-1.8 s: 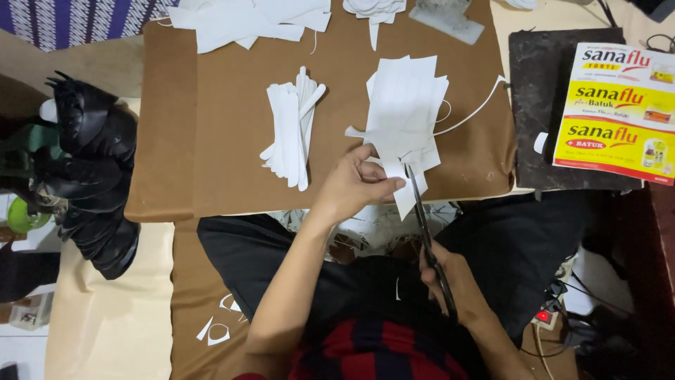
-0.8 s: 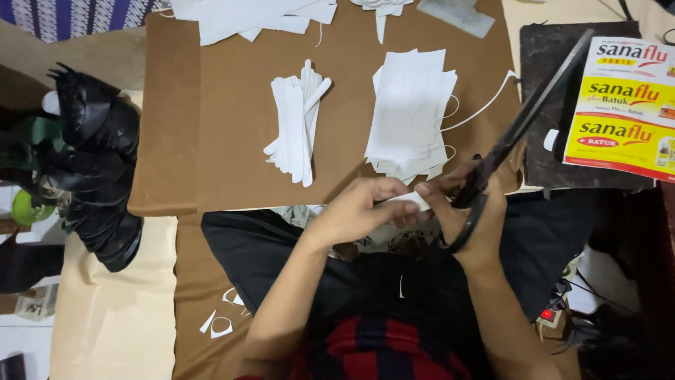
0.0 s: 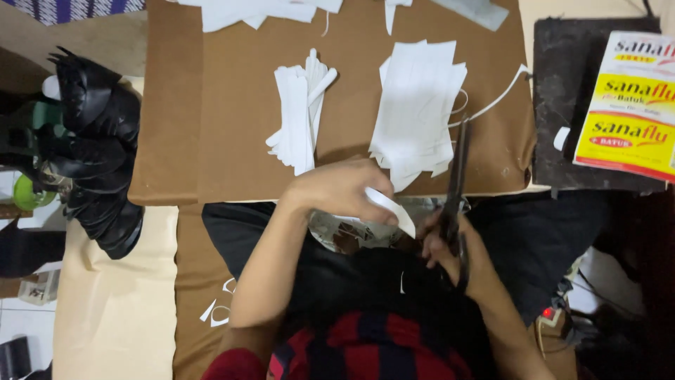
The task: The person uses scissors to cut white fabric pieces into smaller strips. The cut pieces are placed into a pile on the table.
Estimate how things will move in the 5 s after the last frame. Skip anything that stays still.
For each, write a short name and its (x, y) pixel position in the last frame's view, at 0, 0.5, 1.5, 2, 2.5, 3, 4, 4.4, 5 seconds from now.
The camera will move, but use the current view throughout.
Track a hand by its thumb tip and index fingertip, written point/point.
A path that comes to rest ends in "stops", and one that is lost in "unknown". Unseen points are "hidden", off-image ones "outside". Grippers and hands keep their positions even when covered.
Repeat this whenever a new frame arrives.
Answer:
large black scissors: (454, 206) (509, 168) (422, 216) (425, 215) (427, 211) (429, 211) (428, 213) (426, 214) (432, 214)
narrow white fabric strip: (388, 206) (418, 175) (405, 146) (409, 148) (411, 145) (411, 144) (413, 147) (408, 143) (418, 151)
left hand: (392, 217)/(393, 214) (424, 187)/(431, 159) (411, 172)/(407, 134) (414, 176)/(412, 133) (416, 173)/(415, 130) (417, 172)/(414, 128) (419, 169)/(414, 120) (413, 152)/(408, 102) (424, 170)/(419, 118)
right hand: (428, 243)/(427, 222) (417, 183)/(449, 179) (418, 256)/(402, 243) (427, 265)/(404, 239) (424, 258)/(415, 252) (419, 257)/(419, 261) (419, 250)/(421, 259) (406, 251)/(419, 264) (419, 248)/(416, 252)

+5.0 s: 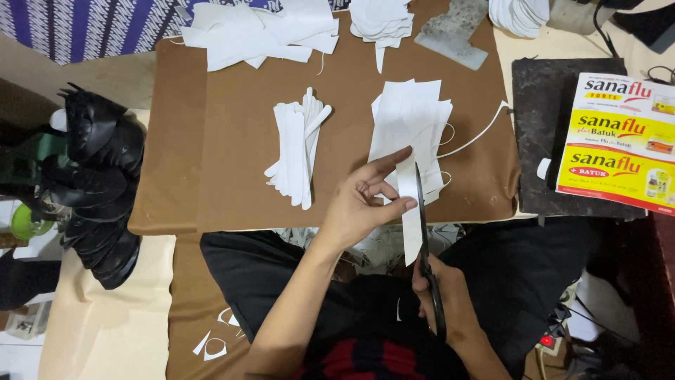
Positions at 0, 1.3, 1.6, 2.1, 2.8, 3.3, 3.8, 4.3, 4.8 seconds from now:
narrow white fabric strip: (407, 185) (407, 195) (415, 204) (413, 203) (418, 215) (419, 220) (422, 223) (414, 204) (405, 188)
left hand: (413, 203)/(407, 154) (408, 184)/(403, 135) (418, 201)/(412, 146) (416, 200)/(408, 140) (420, 208)/(402, 213) (423, 212)/(420, 161) (427, 223)/(414, 149) (421, 205)/(406, 217) (409, 191)/(400, 200)
right hand: (413, 276)/(411, 281) (405, 281)/(413, 293) (421, 287)/(403, 254) (405, 274)/(407, 269) (419, 280)/(409, 272) (427, 284)/(418, 286) (434, 280)/(417, 277) (439, 286)/(410, 273) (438, 284)/(421, 283)

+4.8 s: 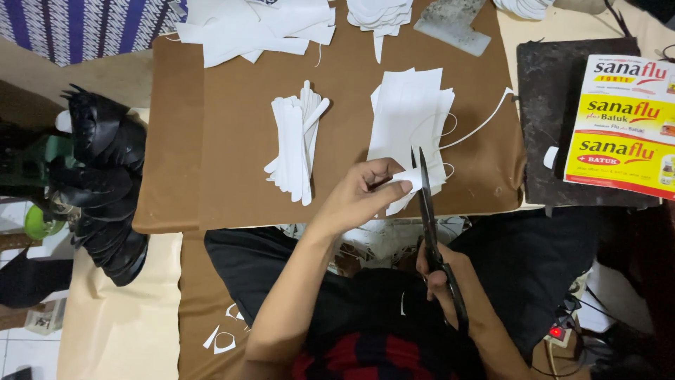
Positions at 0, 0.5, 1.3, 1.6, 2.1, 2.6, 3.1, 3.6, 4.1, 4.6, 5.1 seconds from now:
narrow white fabric strip: (404, 182) (391, 175) (396, 152) (401, 164) (402, 159) (398, 151) (407, 160) (402, 150) (410, 162) (412, 165) (415, 170)
left hand: (408, 184)/(399, 194) (403, 179)/(407, 186) (415, 164)/(406, 145) (414, 174)/(407, 158) (409, 178)/(404, 145) (405, 170)/(401, 133) (414, 187)/(411, 142) (411, 176)/(406, 126) (417, 190)/(414, 139) (419, 191)/(411, 139) (422, 198)/(417, 146)
right hand: (439, 279)/(423, 278) (430, 276)/(427, 281) (419, 263)/(412, 273) (427, 260)/(409, 265) (422, 268)/(416, 277) (412, 267)/(418, 279) (423, 268)/(418, 275) (417, 276)/(417, 280) (424, 265)/(418, 271) (436, 271)/(407, 259) (430, 267)/(418, 266)

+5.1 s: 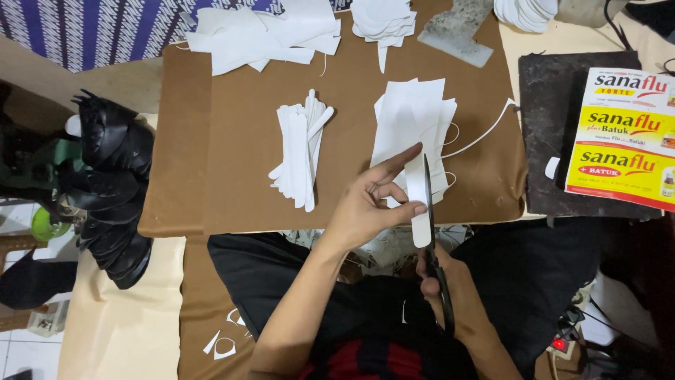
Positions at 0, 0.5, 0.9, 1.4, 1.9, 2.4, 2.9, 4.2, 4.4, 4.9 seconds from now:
large black scissors: (431, 234) (432, 232) (428, 237) (436, 233) (436, 232) (439, 232) (439, 229) (436, 223) stops
narrow white fabric strip: (417, 179) (416, 177) (404, 156) (422, 185) (423, 183) (426, 199) (425, 203) (417, 194) (423, 193) (410, 192)
left hand: (423, 206)/(419, 156) (423, 205)/(416, 145) (411, 178)/(403, 126) (423, 203)/(408, 215) (426, 204)/(410, 216) (433, 209)/(424, 149) (431, 212)/(410, 227) (421, 178)/(418, 190) (426, 183)/(419, 196) (422, 188)/(422, 193)
right hand: (430, 276)/(419, 274) (414, 272)/(420, 279) (409, 271)/(422, 286) (426, 270)/(409, 244) (415, 264)/(416, 270) (433, 275)/(414, 267) (431, 276)/(410, 230) (438, 276)/(423, 274) (444, 281)/(412, 260) (451, 284)/(417, 265)

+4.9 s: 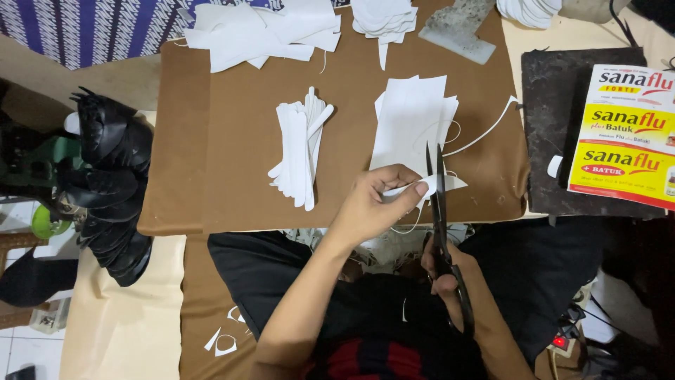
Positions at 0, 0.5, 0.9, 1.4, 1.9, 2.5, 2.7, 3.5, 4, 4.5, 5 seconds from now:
large black scissors: (439, 222) (439, 220) (438, 228) (464, 183) (451, 181) (432, 196) (442, 203) (471, 168) (429, 136) (425, 215) (429, 247)
narrow white fabric strip: (411, 190) (402, 193) (399, 187) (407, 185) (385, 180) (324, 164) (291, 148) (301, 150) (301, 150) hidden hidden
long thin white fabric offcut: (490, 130) (490, 130) (490, 130) (490, 130) (490, 130) (490, 130) (490, 130) (490, 130) (497, 117) (486, 180) hidden
left hand: (424, 186)/(424, 192) (428, 194)/(425, 202) (416, 198)/(415, 199) (406, 158)/(414, 145) (369, 117)/(371, 116) (325, 167)/(321, 156) (290, 151)/(285, 139) (388, 149)/(368, 141) (402, 156)/(378, 134) (402, 155)/(399, 142) (390, 145)/(375, 159)
right hand: (453, 284)/(419, 263) (460, 282)/(416, 262) (469, 283)/(436, 284) (412, 227)/(422, 213) (397, 231)/(415, 220) (398, 234)/(410, 230) (409, 235)/(419, 233) (457, 199)/(475, 191) (426, 156)/(440, 131) (437, 231)/(448, 216) (417, 269)/(442, 253)

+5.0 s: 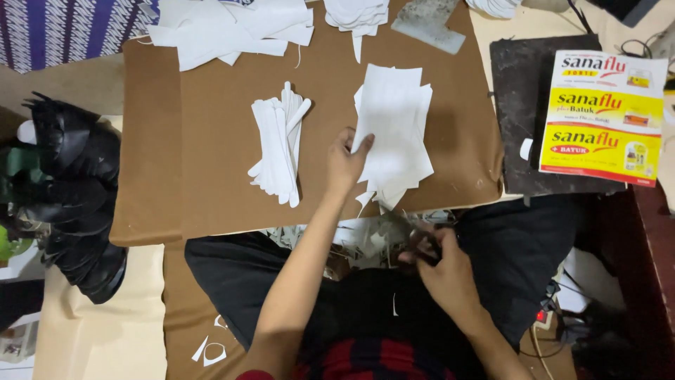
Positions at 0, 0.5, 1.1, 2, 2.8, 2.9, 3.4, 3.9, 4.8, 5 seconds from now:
white fabric sheet: (387, 125) (393, 134) (395, 133) (394, 134) (394, 135) (394, 136) (395, 142) (394, 144) stops
left hand: (370, 137)/(355, 151) (389, 164)/(385, 138) (402, 186)/(394, 161) (403, 189)/(397, 166) (404, 192)/(398, 167) (404, 191)/(398, 168) (402, 192)/(393, 166) stops
right hand: (403, 257)/(426, 239) (412, 264)/(406, 262) (405, 243)/(402, 262) (410, 236)/(406, 265) (405, 236)/(409, 274) (405, 237)/(409, 274) (407, 239)/(406, 276) (404, 239)/(407, 276) (404, 233)/(404, 271) (403, 232)/(404, 270)

